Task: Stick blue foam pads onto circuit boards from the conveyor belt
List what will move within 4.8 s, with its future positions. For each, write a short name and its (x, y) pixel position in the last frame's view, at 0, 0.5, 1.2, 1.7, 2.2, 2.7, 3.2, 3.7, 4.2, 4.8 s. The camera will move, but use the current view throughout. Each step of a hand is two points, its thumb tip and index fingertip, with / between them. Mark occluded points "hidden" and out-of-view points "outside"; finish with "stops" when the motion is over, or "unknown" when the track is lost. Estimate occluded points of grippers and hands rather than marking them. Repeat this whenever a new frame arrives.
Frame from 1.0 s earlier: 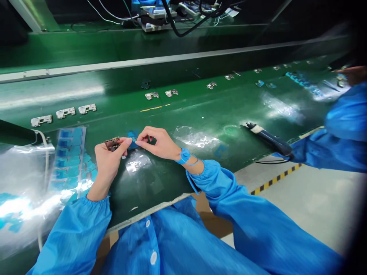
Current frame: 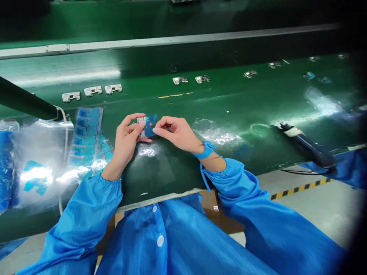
small circuit board with metal shields: (143, 127) (147, 128) (149, 128) (149, 128) (149, 129) (150, 129) (147, 124) (145, 130) (172, 80) (171, 83)
blue foam pad: (150, 125) (148, 129) (149, 129) (149, 129) (149, 129) (149, 129) (147, 124) (145, 131) (173, 81) (171, 83)
small circuit board with metal shields: (93, 91) (93, 91) (93, 91) (93, 91) (93, 91) (93, 91) (93, 91) (93, 91) (93, 91) (88, 102)
left hand: (148, 121)/(144, 116) (140, 117)/(148, 118) (139, 117)/(149, 118) (139, 117)/(150, 117) (139, 117)/(150, 118) (145, 120)/(150, 118) (153, 127)/(146, 113) (149, 122)/(145, 118) (140, 122)/(143, 117) (131, 114)/(133, 107)
right hand: (152, 131)/(157, 133) (150, 135)/(156, 136) (150, 136)/(156, 136) (149, 135)/(157, 136) (148, 137)/(157, 136) (149, 136)/(157, 136) (157, 124)/(159, 122) (146, 137)/(151, 136) (165, 77)/(165, 74) (114, 88)/(121, 88)

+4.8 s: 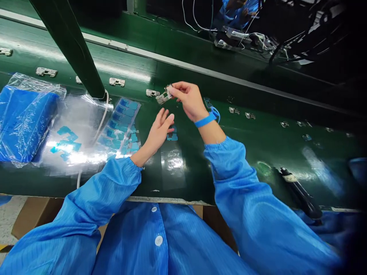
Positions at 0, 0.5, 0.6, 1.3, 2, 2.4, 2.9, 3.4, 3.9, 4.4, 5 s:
small circuit board with metal shields: (165, 95) (163, 117) (164, 118) (175, 115) (177, 121) (178, 125) (178, 126) (186, 134) stops
blue foam pad: (171, 137) (171, 137) (171, 137) (173, 127) (188, 127) (184, 130) (192, 128) (184, 134) stops
clear plastic backing sheet: (173, 165) (173, 165) (173, 165) (182, 161) (186, 167) stops
left hand: (171, 116)/(172, 110) (164, 111)/(169, 113) (166, 113)/(171, 116) (175, 114)/(179, 114) (181, 123)/(181, 119) (186, 129)/(181, 122) (179, 120)/(181, 114) (185, 123)/(187, 124) (186, 123)/(190, 125) stops
right hand: (166, 90)/(168, 92) (173, 138)/(171, 129) (174, 137)/(172, 130) (178, 136)/(176, 139) (186, 135)/(187, 133) (187, 133)/(189, 137) (195, 136)/(192, 137) (187, 141)/(187, 141) (187, 144)/(187, 142) (186, 143)/(186, 141) (184, 142)/(187, 141)

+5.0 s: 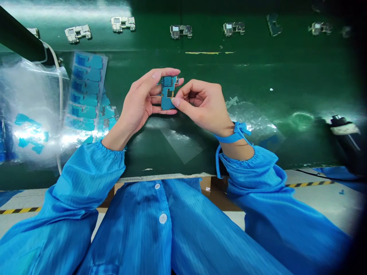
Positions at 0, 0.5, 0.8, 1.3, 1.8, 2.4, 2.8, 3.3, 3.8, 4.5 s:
small circuit board with metal shields: (169, 92) (171, 92) (172, 92) (171, 92) (173, 92) (177, 90) (184, 85) (189, 71) (176, 70) hidden
blue foam pad: (167, 94) (171, 92) (173, 92) (171, 93) (174, 91) (178, 90) (187, 84) (195, 69) (176, 72) hidden
small circuit board with metal shields: (78, 33) (78, 33) (78, 33) (78, 33) (78, 33) (78, 33) (78, 33) (78, 33) (78, 33) (123, 31)
left hand: (164, 67)/(178, 74) (162, 68)/(179, 74) (162, 69)/(180, 74) (166, 70)/(179, 75) (168, 71)/(180, 75) (176, 100)/(179, 73) (179, 104)/(175, 72) (179, 88)/(169, 62) (177, 83)/(173, 74) (140, 73)/(142, 63)
right hand: (167, 106)/(177, 103) (166, 107)/(177, 104) (168, 104)/(177, 104) (166, 107)/(177, 104) (167, 106)/(177, 104) (168, 105)/(178, 104) (172, 99)/(179, 102) (176, 93)/(178, 97) (166, 99)/(174, 106) (119, 46)/(126, 31)

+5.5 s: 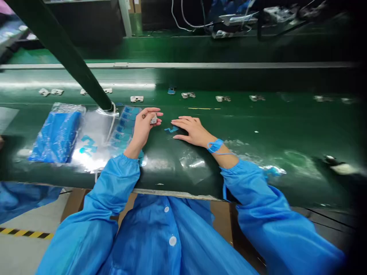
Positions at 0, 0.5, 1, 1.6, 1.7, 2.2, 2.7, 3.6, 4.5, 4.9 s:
small circuit board with metal shields: (151, 118) hidden hidden (163, 120) (177, 127) (170, 131) (171, 130) (179, 128) (180, 132) (180, 132)
blue foam pad: (171, 130) (175, 125) (200, 115) (191, 120) (192, 119) (180, 131) (193, 123) (182, 130) stops
clear plastic backing sheet: (191, 159) (177, 151) (106, 143) hidden hidden hidden hidden hidden hidden hidden
left hand: (158, 113)/(160, 111) (178, 149)/(169, 140) (107, 139)/(105, 142) (168, 118)/(171, 117) (182, 116)/(185, 119) (180, 130)/(176, 132) (176, 125)/(175, 121) (181, 123)/(183, 121) (177, 120)/(185, 123) (180, 120)/(187, 123)
right hand: (175, 135)/(171, 124) (175, 132)/(177, 126) (196, 120)/(200, 114) (189, 121)/(191, 119) (193, 122)/(190, 120) (189, 132)/(186, 127) (193, 125)/(196, 128) (182, 135)/(186, 137) stops

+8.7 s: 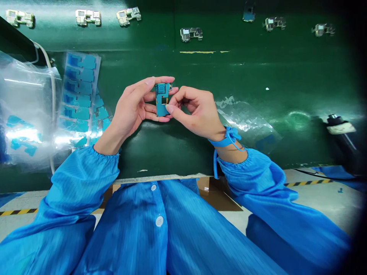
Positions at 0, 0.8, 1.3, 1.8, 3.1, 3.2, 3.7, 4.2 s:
small circuit board with metal shields: (163, 99) (163, 99) (163, 99) (163, 99) (163, 99) (163, 99) (162, 96) (153, 95)
blue foam pad: (162, 100) (163, 100) (163, 100) (163, 100) (163, 100) (163, 100) (168, 96) (171, 90)
left hand: (158, 78)/(174, 82) (156, 74)/(172, 80) (158, 77)/(172, 81) (155, 76)/(173, 81) (153, 75)/(173, 81) (155, 76)/(173, 80) (154, 74)/(172, 79) (171, 102)/(163, 95)
right hand: (162, 111)/(171, 112) (162, 111)/(172, 110) (163, 114)/(171, 112) (162, 110)/(171, 111) (163, 112)/(172, 111) (162, 113)/(173, 112) (169, 104)/(175, 107) (169, 101)/(174, 100)

